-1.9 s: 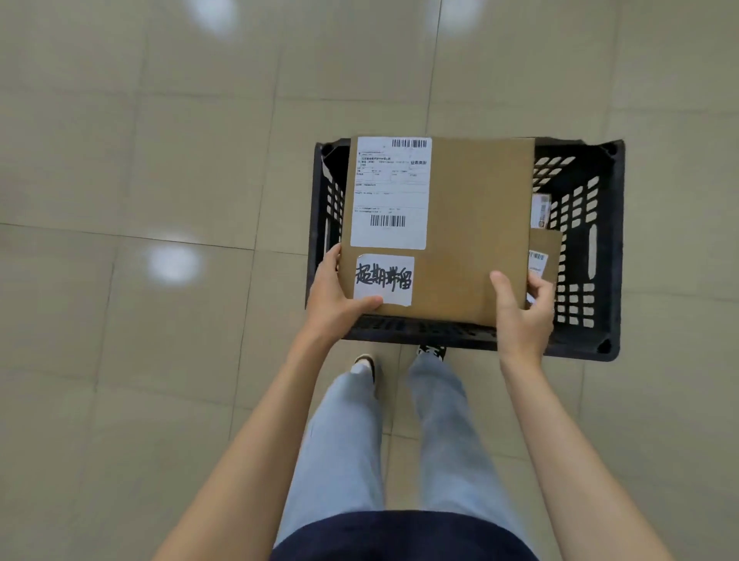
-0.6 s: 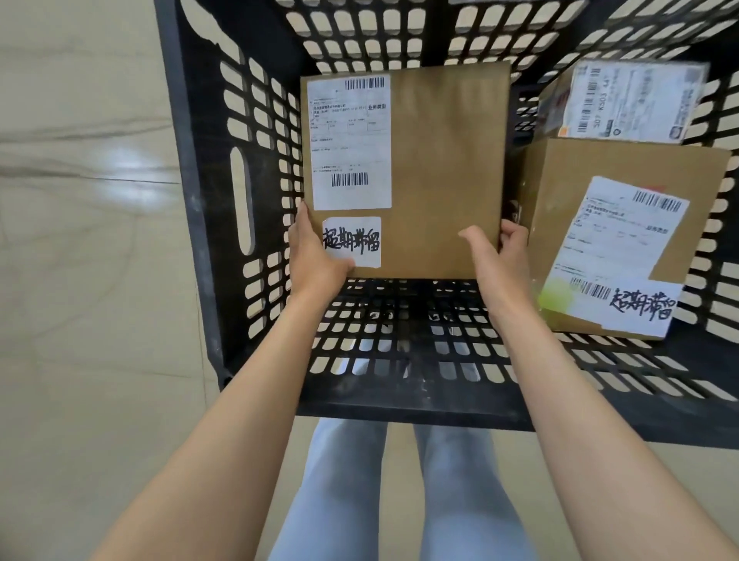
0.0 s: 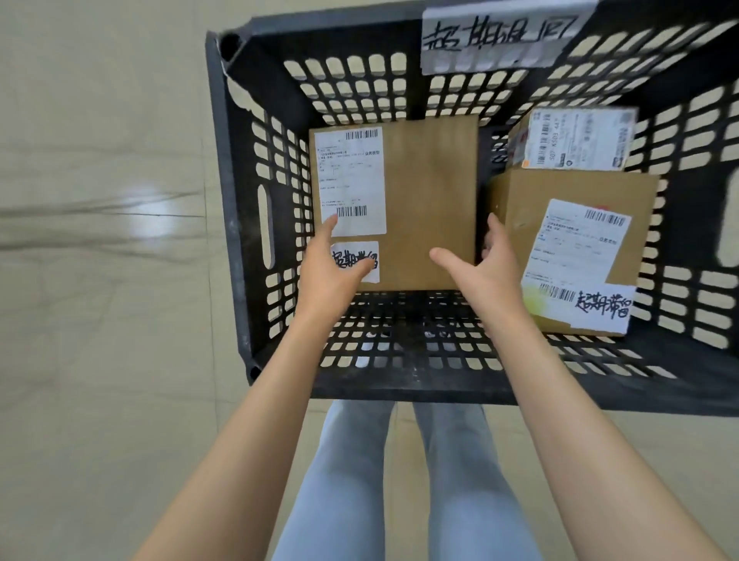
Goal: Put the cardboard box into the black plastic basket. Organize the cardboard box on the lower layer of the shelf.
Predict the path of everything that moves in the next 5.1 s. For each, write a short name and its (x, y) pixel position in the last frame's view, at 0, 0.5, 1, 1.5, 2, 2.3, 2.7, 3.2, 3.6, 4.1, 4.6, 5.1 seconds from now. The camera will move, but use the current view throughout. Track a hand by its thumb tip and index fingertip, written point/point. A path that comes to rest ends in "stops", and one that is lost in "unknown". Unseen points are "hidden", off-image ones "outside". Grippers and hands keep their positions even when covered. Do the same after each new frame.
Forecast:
left hand: (373, 257)/(334, 211) outside unknown

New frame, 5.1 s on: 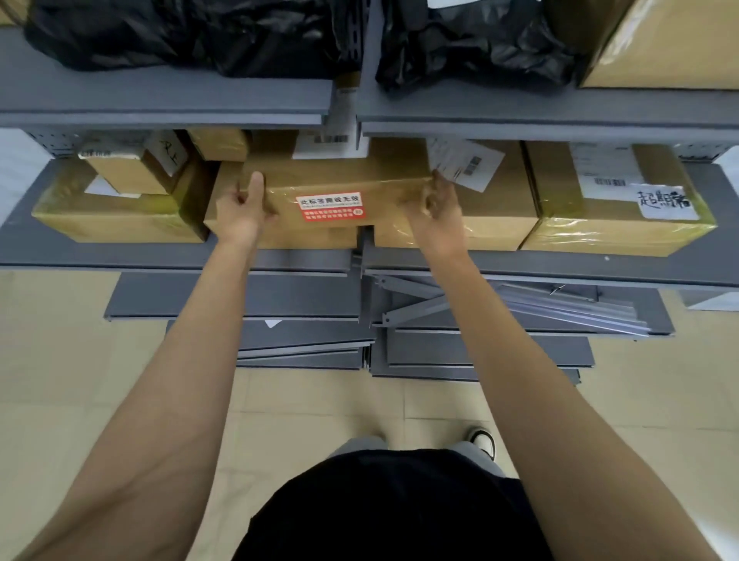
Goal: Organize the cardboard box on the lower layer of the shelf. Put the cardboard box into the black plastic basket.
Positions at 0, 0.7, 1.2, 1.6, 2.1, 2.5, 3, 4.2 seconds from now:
cardboard box with yellow tape and handwritten label: (614, 197) (614, 197) (625, 205) (619, 210) (639, 227) (682, 237) outside hidden
left hand: (256, 173)/(254, 181) (462, 217)/(442, 213) (605, 218)/(555, 195) (607, 213)/(546, 196) (617, 237)/(552, 225) (629, 279)/(582, 238) (693, 418)/(687, 340) unknown
right hand: (397, 200)/(433, 170) (494, 198)/(533, 171) (674, 212)/(719, 196) (668, 218)/(707, 206) (703, 228)/(716, 244) outside outside unknown

